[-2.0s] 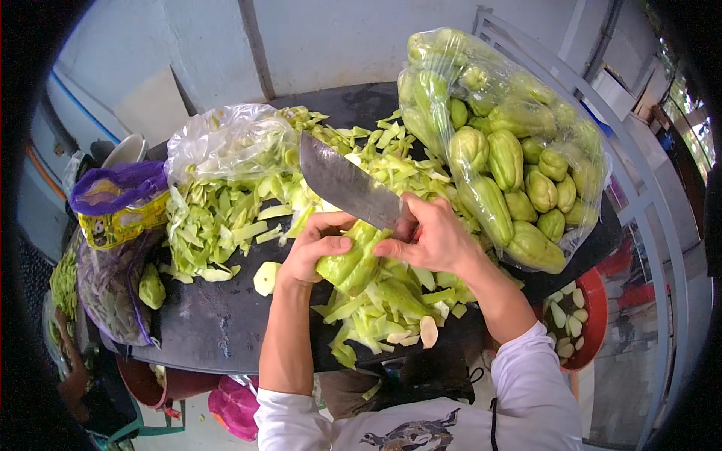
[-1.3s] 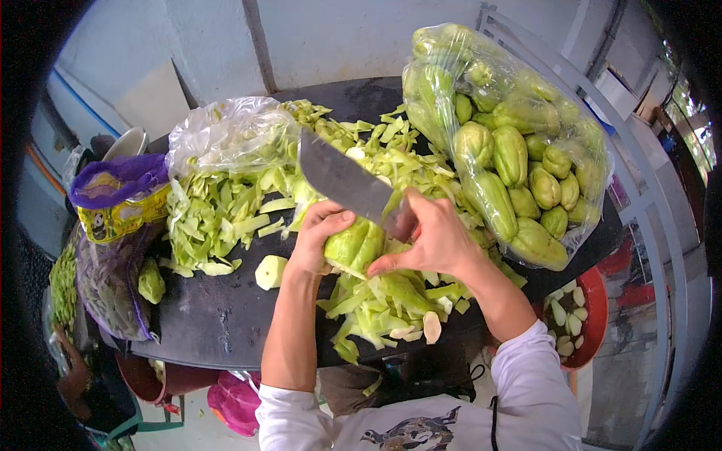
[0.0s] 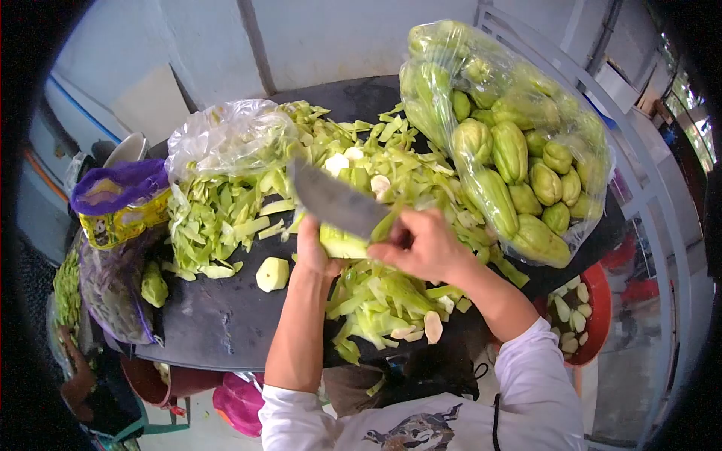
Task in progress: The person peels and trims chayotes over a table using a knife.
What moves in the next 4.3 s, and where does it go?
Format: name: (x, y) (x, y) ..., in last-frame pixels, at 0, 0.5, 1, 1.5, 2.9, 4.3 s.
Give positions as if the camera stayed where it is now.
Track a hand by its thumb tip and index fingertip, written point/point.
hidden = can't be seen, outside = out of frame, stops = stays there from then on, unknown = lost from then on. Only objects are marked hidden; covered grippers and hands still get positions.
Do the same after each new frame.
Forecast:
large knife with red handle: (344, 205) (401, 154) (391, 161) (375, 168) (349, 204) (405, 152)
partly peeled green chayote: (350, 225) (362, 230) (369, 245) (365, 241) (365, 234) (355, 209)
left hand: (316, 196)/(344, 183) (327, 233)/(370, 199) (331, 254)/(381, 209) (331, 246)/(371, 201) (331, 233)/(356, 196) (309, 203)/(362, 179)
right hand: (366, 260)/(397, 239) (398, 221)/(419, 210) (393, 258)/(409, 201) (385, 266)/(411, 209) (371, 290)/(402, 226) (426, 170)/(427, 207)

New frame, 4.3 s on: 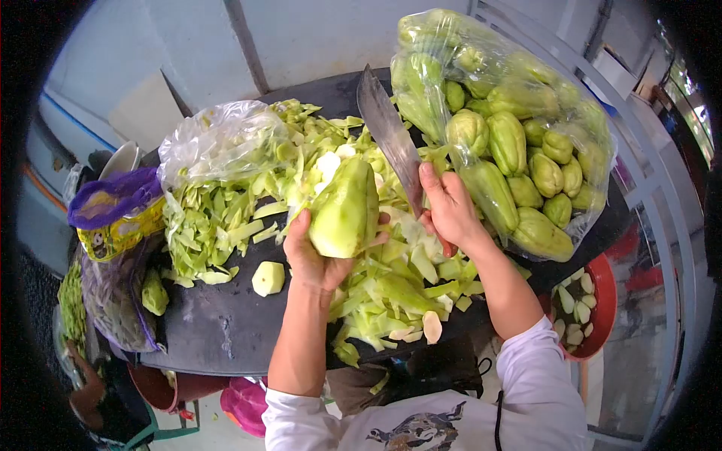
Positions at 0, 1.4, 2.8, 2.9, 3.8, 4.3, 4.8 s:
large knife with red handle: (395, 149) (354, 177) (362, 160) (360, 164) (340, 195) (340, 192) (365, 164)
partly peeled green chayote: (344, 211) (347, 241) (354, 236) (354, 237) (353, 233) (354, 230) (333, 205)
left hand: (295, 209)/(351, 180) (303, 220)/(348, 197) (318, 221)/(361, 199) (317, 223)/(361, 201) (315, 221)/(348, 194) (316, 223)/(351, 198) (288, 203)/(329, 180)
right hand: (417, 167)/(421, 205) (370, 270)/(390, 210) (374, 277)/(393, 174) (374, 278)/(398, 184) (364, 273)/(388, 208) (356, 279)/(383, 224) (381, 220)/(394, 227)

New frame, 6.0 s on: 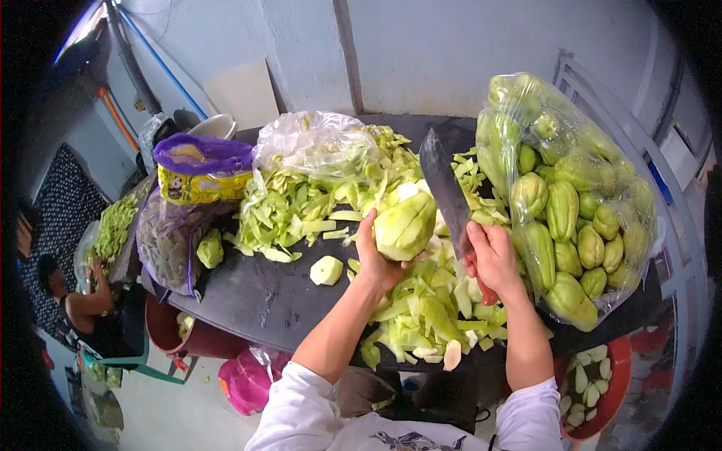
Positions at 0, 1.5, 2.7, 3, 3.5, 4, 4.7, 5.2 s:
large knife with red handle: (448, 196) (435, 212) (465, 196) (464, 196) (442, 201) (430, 206) (423, 215) (406, 227)
partly peeled green chayote: (405, 224) (401, 251) (414, 251) (413, 253) (405, 252) (405, 250) (412, 249) (421, 235)
left hand: (370, 208)/(411, 208) (366, 229)/(412, 223) (378, 233)/(421, 229) (373, 236)/(422, 228) (367, 234)/(418, 225) (372, 236)/(414, 223) (384, 238)/(419, 219) (380, 237)/(409, 221)
right hand: (469, 221)/(465, 248) (422, 283)/(450, 234) (434, 276)/(463, 224) (434, 275)/(463, 225) (429, 270)/(458, 236) (423, 273)/(453, 244) (413, 285)/(449, 263) (413, 277)/(447, 261)

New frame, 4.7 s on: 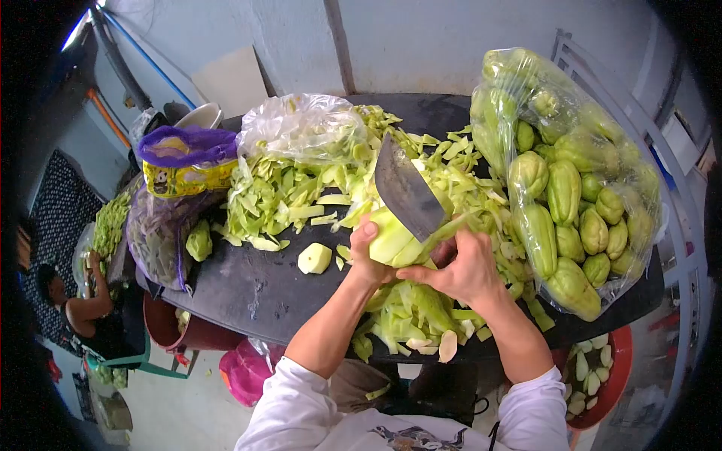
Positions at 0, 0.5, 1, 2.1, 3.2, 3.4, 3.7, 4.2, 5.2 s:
large knife with red handle: (411, 197) (393, 211) (412, 191) (444, 172) (424, 183) (423, 181) (424, 180) (417, 187) (391, 211)
partly peeled green chayote: (400, 235) (410, 220) (401, 223) (393, 212) (393, 243) (392, 241) (394, 239) (397, 236) (405, 225)
left hand: (368, 224)/(408, 202) (364, 222)/(398, 204) (383, 226)/(399, 199) (351, 201)/(400, 191) (351, 223)/(400, 208) (348, 223)/(394, 206) (353, 228)/(399, 205) (367, 231)/(398, 204) (366, 234)/(390, 208)
right hand: (402, 275)/(441, 250) (402, 266)/(439, 247) (404, 258)/(431, 236) (454, 221)/(462, 215) (419, 261)/(440, 214) (416, 259)/(440, 222) (414, 266)/(435, 220) (410, 269)/(439, 224) (411, 264)/(441, 238)

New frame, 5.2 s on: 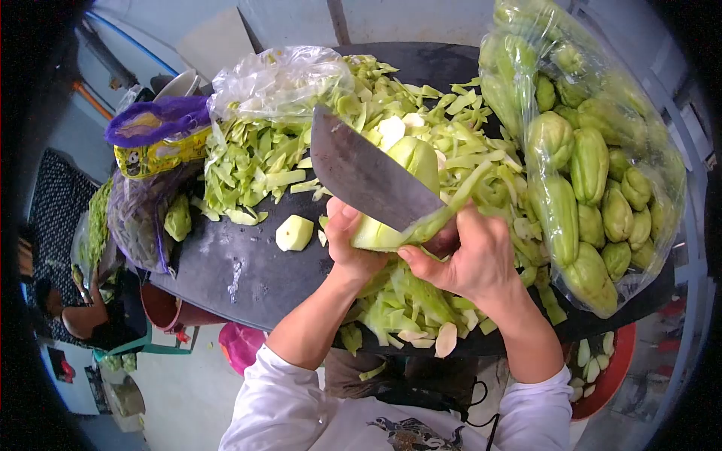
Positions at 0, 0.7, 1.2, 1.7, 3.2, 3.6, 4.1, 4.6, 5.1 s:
large knife with red handle: (376, 180) (460, 128) (472, 129) (437, 139) (371, 194) (419, 142) (378, 178) (382, 174) (422, 142)
partly peeled green chayote: (395, 197) (394, 194) (396, 215) (392, 216) (389, 199) (382, 201) (386, 202) (397, 197) (373, 183)
left hand: (342, 212)/(378, 174) (334, 170)/(410, 170) (333, 180)/(412, 178) (333, 184)/(413, 174) (325, 209)/(374, 172) (336, 191)/(386, 165) (327, 206)/(379, 170) (345, 189)/(402, 167) (329, 173)/(377, 154)
right hand: (401, 253)/(442, 217) (476, 176)/(465, 208) (423, 248)/(459, 168) (410, 252)/(457, 197) (390, 260)/(438, 216) (405, 244)/(451, 213) (396, 256)/(439, 213) (409, 243)/(440, 211) (435, 205)/(443, 221)

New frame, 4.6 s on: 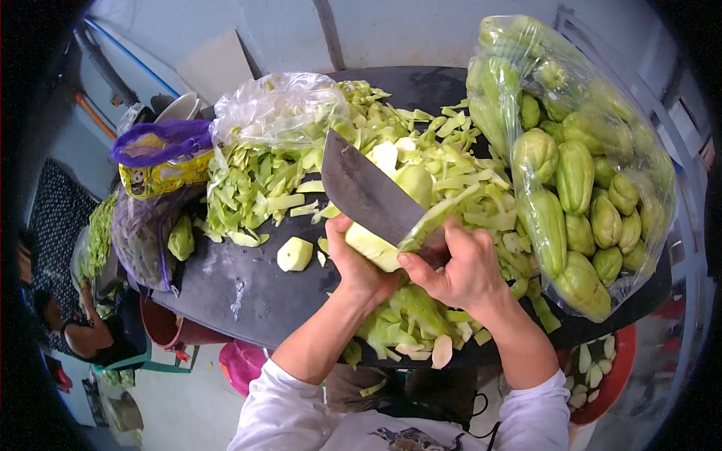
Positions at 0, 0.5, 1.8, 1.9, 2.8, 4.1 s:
large knife with red handle: (375, 198) (411, 167) (465, 136) (474, 136) (445, 153) (411, 166)
partly peeled green chayote: (389, 219) (367, 206) (378, 215) (384, 222) (391, 234) (385, 236)
left hand: (342, 212)/(394, 191) (327, 198)/(370, 179) (311, 193)/(391, 187) (314, 209)/(397, 186) (349, 234)/(408, 193) (363, 230)/(400, 196)
right hand: (400, 260)/(429, 230) (423, 224)/(433, 239) (446, 213)/(450, 206) (426, 235)/(454, 192) (414, 246)/(450, 207) (383, 292)/(434, 237)

